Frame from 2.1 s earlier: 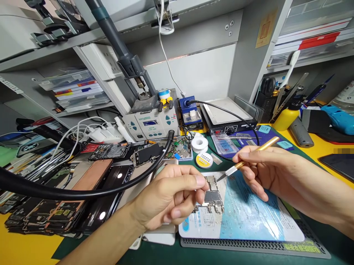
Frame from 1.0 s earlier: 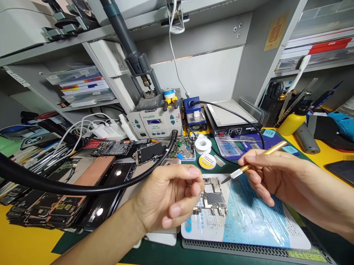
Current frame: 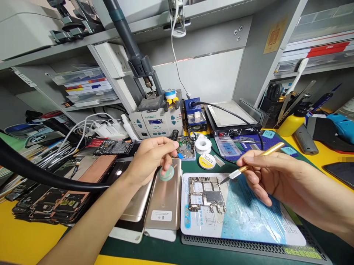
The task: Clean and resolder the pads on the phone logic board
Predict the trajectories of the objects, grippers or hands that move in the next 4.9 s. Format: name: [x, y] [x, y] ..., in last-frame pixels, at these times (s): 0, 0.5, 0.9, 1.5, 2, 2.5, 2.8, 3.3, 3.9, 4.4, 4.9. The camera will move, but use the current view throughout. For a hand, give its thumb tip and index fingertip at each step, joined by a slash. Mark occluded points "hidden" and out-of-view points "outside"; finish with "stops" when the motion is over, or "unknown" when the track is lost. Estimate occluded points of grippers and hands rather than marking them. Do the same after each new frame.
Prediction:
gold-handled craft knife: [251, 163] [252, 165] [253, 167] [256, 166] [255, 166] [253, 166] [256, 166] [257, 166] [262, 164] [252, 165] [250, 164]
left hand: [181, 144]/[175, 154] [183, 142]/[178, 140] [181, 150]/[177, 143] [179, 153]/[177, 144] [179, 154]/[177, 145] [181, 151]/[179, 142] [184, 149]/[183, 140] [188, 151]/[187, 142] [198, 151]/[189, 162] [203, 169]/[205, 182] [206, 173]/[210, 187]
right hand: [240, 153]/[238, 167] [239, 158]/[237, 168] [240, 159]/[240, 170] [241, 161]/[242, 170] [240, 160]/[240, 169] [239, 162]/[239, 169] [242, 161]/[241, 168] [242, 162]/[243, 169] [245, 158]/[244, 168] [241, 156]/[241, 168] [240, 154]/[241, 167]

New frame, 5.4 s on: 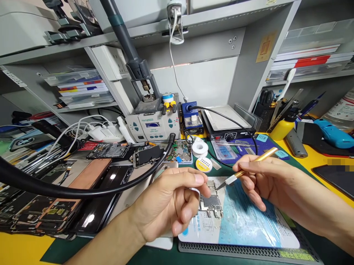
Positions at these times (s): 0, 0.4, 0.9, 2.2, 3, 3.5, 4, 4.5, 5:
gold-handled craft knife: [246, 169] [246, 169] [249, 168] [292, 239] [292, 244] [298, 222] [308, 225] [315, 236] [306, 241]
left hand: [205, 180]/[208, 190] [205, 182]/[208, 193] [214, 188]/[209, 199] [233, 209]/[227, 226] [221, 194]/[230, 215] [234, 206]/[235, 206] [231, 208]/[232, 220] [228, 210]/[228, 222] [219, 210]/[225, 212]
right hand: [238, 159]/[237, 172] [238, 159]/[237, 173] [243, 160]/[241, 170] [238, 211]/[225, 207] [236, 201]/[229, 204] [241, 205]/[233, 211] [239, 208]/[231, 214] [239, 215]/[228, 216] [241, 209]/[230, 210]

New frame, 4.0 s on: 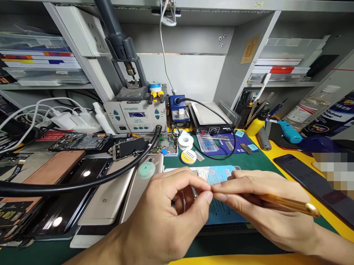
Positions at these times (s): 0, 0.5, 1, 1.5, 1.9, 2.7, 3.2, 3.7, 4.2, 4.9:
gold-handled craft knife: [271, 199] [276, 207] [271, 212] [268, 212] [268, 210] [270, 208] [267, 203] [262, 194] [260, 193] [258, 192]
left hand: [212, 192]/[212, 203] [210, 194]/[209, 205] [202, 195]/[207, 197] [204, 198]/[209, 196] [204, 198]/[212, 195] [202, 197]/[207, 196] [201, 197]/[206, 198] [201, 199]/[209, 196] [202, 202]/[210, 199] [201, 196]/[208, 196]
right hand: [219, 192]/[213, 197] [218, 198]/[209, 199] [220, 192]/[212, 194] [217, 195]/[214, 197] [219, 195]/[217, 198] [217, 198]/[212, 203] [216, 198]/[211, 201] [213, 197]/[209, 204] [214, 198]/[210, 206] [211, 195]/[207, 204]

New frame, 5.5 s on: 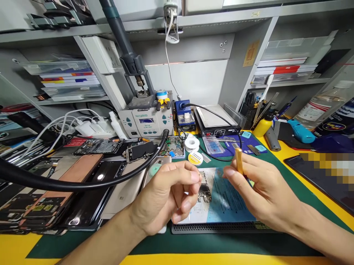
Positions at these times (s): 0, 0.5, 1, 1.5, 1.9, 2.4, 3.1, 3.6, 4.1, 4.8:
gold-handled craft knife: [240, 163] [248, 156] [249, 151] [254, 136] [231, 155] [232, 164] stops
metal tweezers: hidden hidden hidden hidden hidden hidden [250, 139] [254, 129] [232, 170] [229, 170]
left hand: [201, 176]/[195, 187] [203, 181]/[196, 185] [201, 184]/[194, 188] [196, 176]/[185, 182] [190, 168]/[182, 175] [188, 156]/[192, 163] [189, 155]/[197, 162] [185, 172]/[175, 180] [189, 189]/[183, 191] [188, 188]/[185, 194]
right hand: [227, 169]/[244, 192] [234, 149]/[231, 170] [229, 147]/[230, 168] [238, 136]/[236, 141] [233, 152]/[231, 152] [236, 142]/[235, 137] [249, 131]/[249, 130] [252, 129]/[248, 127] [228, 176]/[225, 166] [225, 175]/[222, 169]

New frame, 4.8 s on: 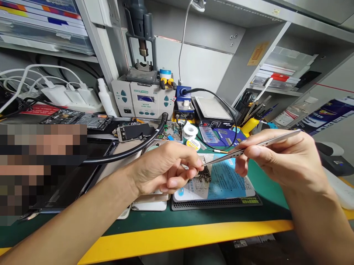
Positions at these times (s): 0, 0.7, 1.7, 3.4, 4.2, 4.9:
metal tweezers: [252, 147] [241, 157] [240, 158] [248, 160] [254, 162] [276, 146]
phone logic board: [202, 173] [202, 173] [194, 165] [195, 161] [200, 160] [204, 159]
left hand: [203, 165]/[198, 171] [191, 174]/[190, 161] [182, 168]/[192, 154] [199, 183]/[193, 152] unknown
right hand: [246, 152]/[243, 147] [241, 156]/[239, 155] [234, 164]/[233, 159] [236, 162]/[238, 161] [239, 162]/[240, 161] [264, 145]/[260, 140]

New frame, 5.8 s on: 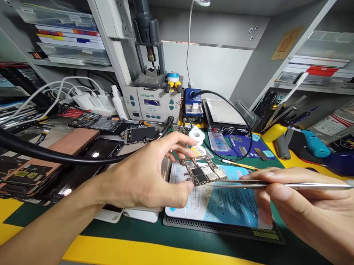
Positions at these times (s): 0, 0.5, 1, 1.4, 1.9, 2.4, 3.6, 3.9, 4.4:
metal tweezers: [279, 185] [278, 186] [282, 188] [282, 189] [283, 188] [272, 185] [249, 197] [248, 199] [248, 200]
phone logic board: [203, 170] [204, 171] [204, 172] [204, 172] [204, 173] [204, 173] [193, 171] stops
left hand: [190, 191]/[195, 148] [196, 192]/[196, 149] [195, 193]/[196, 149] [195, 191]/[198, 149] [195, 193]/[197, 150] [194, 195]/[198, 151] [188, 189]/[194, 155] stops
right hand: [261, 185]/[260, 179] [259, 184]/[255, 181] [258, 184]/[258, 191] [258, 188]/[260, 184] [255, 185]/[259, 187] [258, 185]/[254, 182] [231, 204]/[229, 199] [229, 206]/[226, 201] [228, 206]/[224, 201]

